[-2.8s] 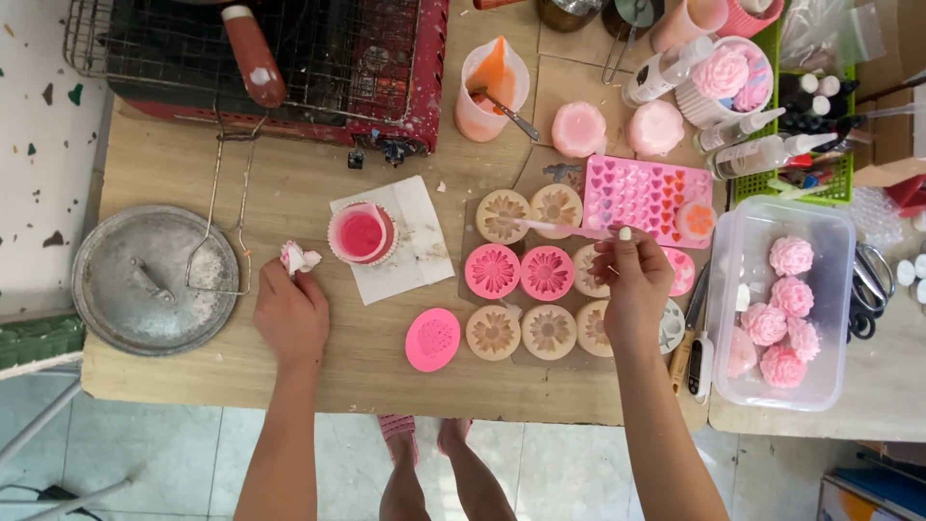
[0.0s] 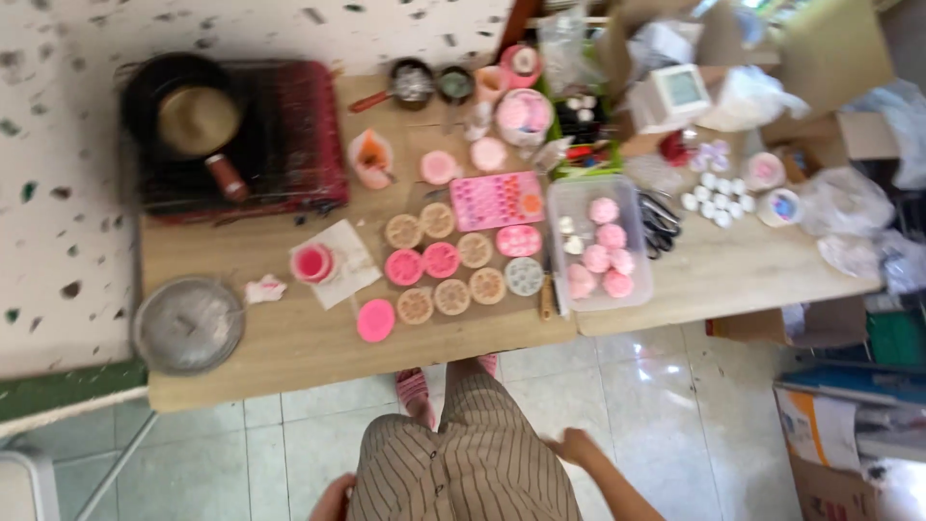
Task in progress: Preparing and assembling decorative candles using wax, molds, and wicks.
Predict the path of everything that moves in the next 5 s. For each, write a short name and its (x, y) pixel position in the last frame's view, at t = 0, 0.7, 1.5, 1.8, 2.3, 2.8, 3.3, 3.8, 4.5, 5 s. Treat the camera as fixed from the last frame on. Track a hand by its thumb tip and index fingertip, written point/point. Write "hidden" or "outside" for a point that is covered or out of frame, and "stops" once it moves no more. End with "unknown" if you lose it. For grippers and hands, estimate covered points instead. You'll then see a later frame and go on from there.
clear plastic bag of wicks: (569, 51) (569, 51) (575, 79) (578, 85) (578, 71) stops
small white tape roll: (522, 61) (522, 61) (522, 61) (522, 61) (536, 67) (558, 57) (523, 78) stops
left hand: (354, 468)/(365, 457) (429, 370)/(407, 357) (437, 404)/(415, 401) (452, 328)/(433, 319) (473, 327)/(456, 317) (458, 391)/(440, 384) (460, 387)/(443, 378) (456, 391)/(440, 385) (518, 272)/(515, 263) (561, 341)/(559, 338)
right hand: (542, 436)/(554, 423) (634, 225)/(631, 217) (596, 61)/(583, 31) (601, 87)/(598, 87) (540, 68)/(542, 69) (570, 41)/(573, 50) (541, 67)/(544, 74) (538, 67)/(539, 66) (577, 199)/(566, 197) (571, 335)/(570, 334)

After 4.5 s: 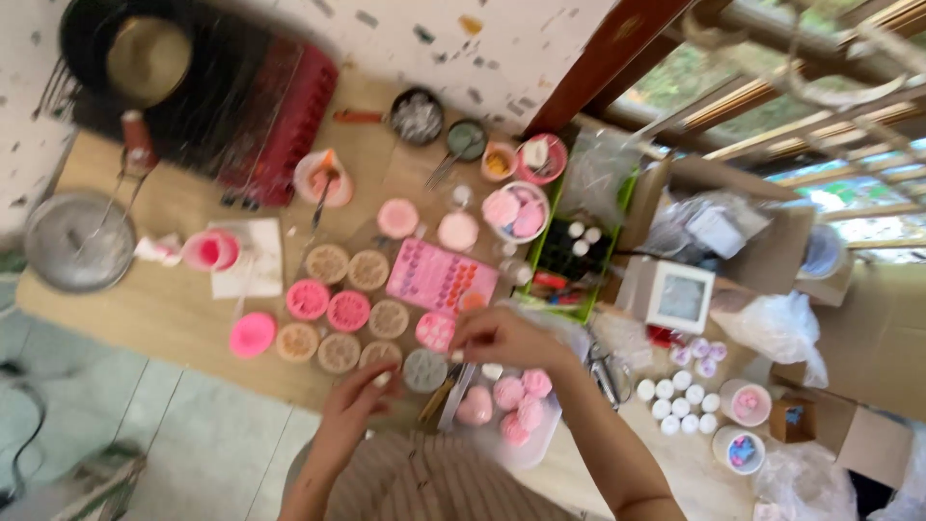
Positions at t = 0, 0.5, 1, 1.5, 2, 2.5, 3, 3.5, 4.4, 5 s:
small black-handled scissors: (586, 404) (586, 404) (586, 404) (594, 416) (430, 511) outside outside outside (421, 460) (330, 457)
white candle wick: hidden (397, 475) (355, 423) (395, 410) (377, 450) (357, 471) (337, 470) (286, 491) (290, 424) (292, 390)
left hand: (380, 386)/(391, 370) (379, 484)/(383, 476) (341, 428)/(348, 427) (377, 420)/(392, 410) (355, 454)/(369, 449) (333, 477)/(351, 469) (315, 474)/(332, 469) (275, 497)/(309, 470) (304, 274)/(307, 256) (288, 375)/(323, 337)
right hand: (465, 355)/(456, 346) (406, 474)/(408, 469) (562, 425)/(561, 425) (598, 438)/(607, 435) outside/(434, 516) outside outside outside (419, 463)/(416, 476) (337, 480)/(364, 481)

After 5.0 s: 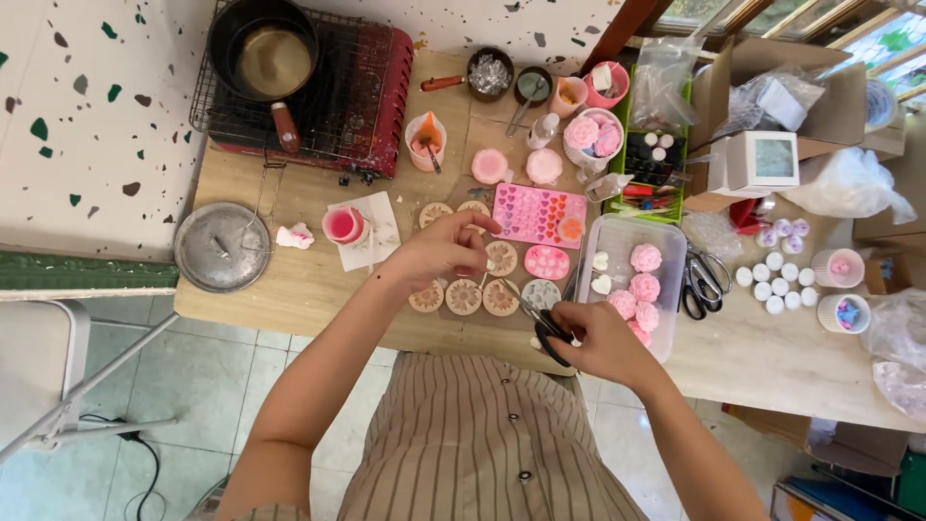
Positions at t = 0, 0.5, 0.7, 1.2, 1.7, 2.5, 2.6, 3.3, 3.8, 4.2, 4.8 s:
small white tape roll: (602, 78) (602, 78) (602, 78) (602, 78) (602, 78) hidden hidden (594, 69) (592, 64) (607, 60) (630, 54)
small black-handled scissors: (538, 318) (544, 343) (550, 345) (534, 344) (670, 354) (704, 348) (703, 347) (709, 340) (712, 332) (715, 330) (698, 330)
white candle wick: (482, 279) (499, 293) (504, 302) (485, 301) hidden hidden hidden hidden hidden hidden hidden
left hand: (481, 263)/(496, 232) (502, 274)/(515, 257) (494, 289)/(514, 281) (477, 314)/(499, 297) (404, 234)/(405, 217) (628, 84)/(633, 71) (628, 86)/(633, 77) (608, 87)/(607, 84) (604, 89)/(603, 87) (608, 87)/(609, 83) (659, 72)/(662, 59)
right hand: (547, 339)/(571, 335) (552, 354)/(569, 355) (552, 359)/(564, 361) (533, 356)/(550, 367) (660, 355)/(652, 374) (681, 363)/(694, 377) (681, 363)/(693, 376) (683, 358)/(692, 371) (685, 353)/(694, 365) (687, 352)/(695, 363) (669, 353)/(679, 364)

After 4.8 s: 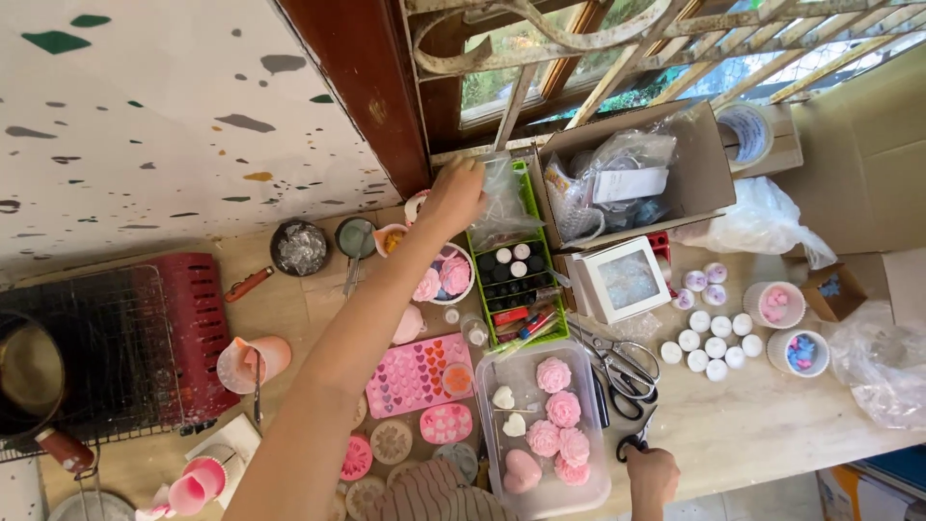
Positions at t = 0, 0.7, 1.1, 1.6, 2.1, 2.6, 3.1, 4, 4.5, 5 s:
clear plastic bag of wicks: (501, 203) (498, 208) (506, 212) (496, 223) (499, 227) (495, 235) (509, 233) (487, 201) stops
small black-handled scissors: (638, 437) (636, 435) (627, 447) (627, 447) (627, 447) (627, 447) (627, 447) (627, 447) (638, 442) outside
white candle wick: hidden hidden hidden hidden hidden hidden hidden (500, 439) outside outside
left hand: (478, 189)/(475, 175) (475, 208)/(478, 205) (489, 222)/(488, 220) (504, 260)/(506, 262) (481, 273)/(481, 258) (482, 272)/(485, 243) (505, 253)/(504, 241) (493, 450)/(498, 455) outside outside
right hand: (627, 447)/(642, 453) (624, 442)/(634, 454) (656, 434)/(667, 439) (518, 236)/(514, 225) (517, 251)/(510, 247) (499, 260)/(497, 255) (517, 231)/(513, 227) (577, 417)/(575, 405) (624, 440)/(640, 447) outside

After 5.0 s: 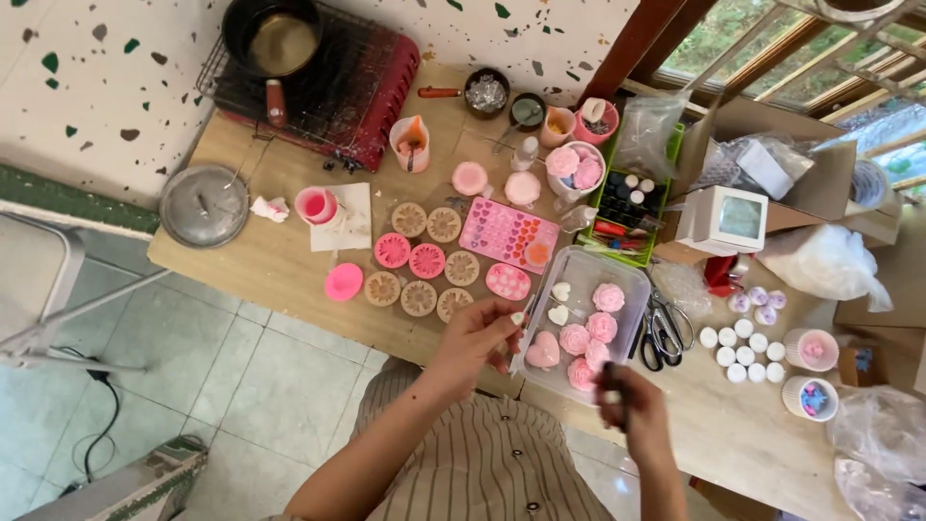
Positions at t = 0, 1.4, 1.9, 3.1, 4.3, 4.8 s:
small black-handled scissors: (613, 391) (344, 380) (386, 336) (388, 307) (392, 308) (390, 327)
white candle wick: (525, 308) hidden (290, 290) (269, 314) (302, 263) (331, 231)
left hand: (513, 320)/(521, 319) (294, 302)/(303, 285) (293, 273)/(286, 254) (269, 307)/(274, 299) (296, 265)/(305, 257) (328, 228)/(339, 222)
right hand: (610, 391)/(601, 377) (344, 392)/(346, 407) (388, 348)/(401, 341) (392, 206)/(396, 205) (393, 332)/(407, 312) (396, 345)/(403, 343)

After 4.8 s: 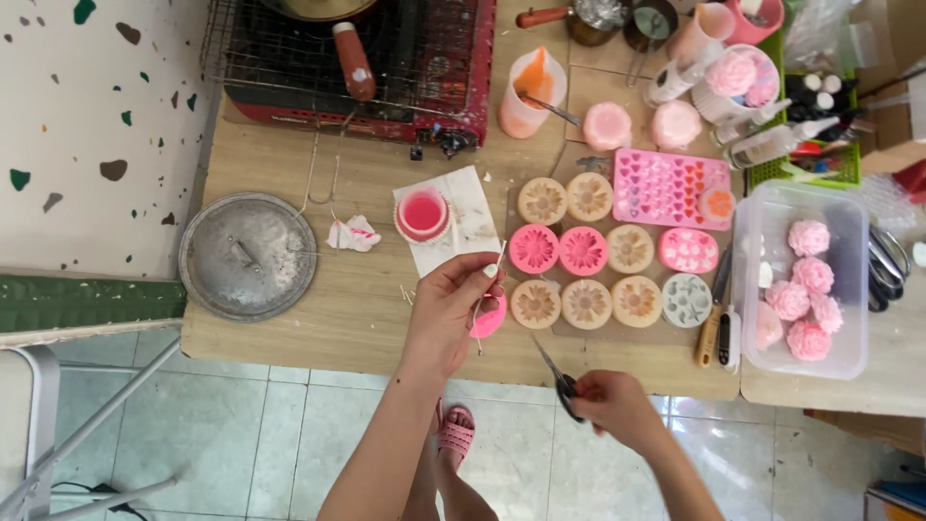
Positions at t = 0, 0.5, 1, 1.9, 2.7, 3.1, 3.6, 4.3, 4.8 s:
small black-handled scissors: (560, 381) (586, 350) (577, 359) (518, 374) (504, 367) (501, 366) (514, 364) (516, 376) (520, 369)
white candle wick: (492, 275) (527, 289) (532, 302) (429, 347) (396, 320) (429, 342) (451, 328) (442, 363) (372, 320)
left hand: (490, 271)/(497, 257) (518, 297)/(527, 286) (524, 306)/(530, 293) (457, 334)/(473, 304) (401, 304)/(394, 267) (428, 338)/(428, 267) (450, 325)/(460, 318) (452, 345)/(465, 327) (377, 298)/(380, 275)
right hand: (575, 402)/(577, 395) (585, 381)/(596, 368) (580, 386)/(585, 387) (521, 391)/(537, 401) (506, 387)/(528, 391) (507, 390)/(529, 382) (519, 382)/(537, 384) (527, 392)/(551, 401) (523, 385)/(542, 393)

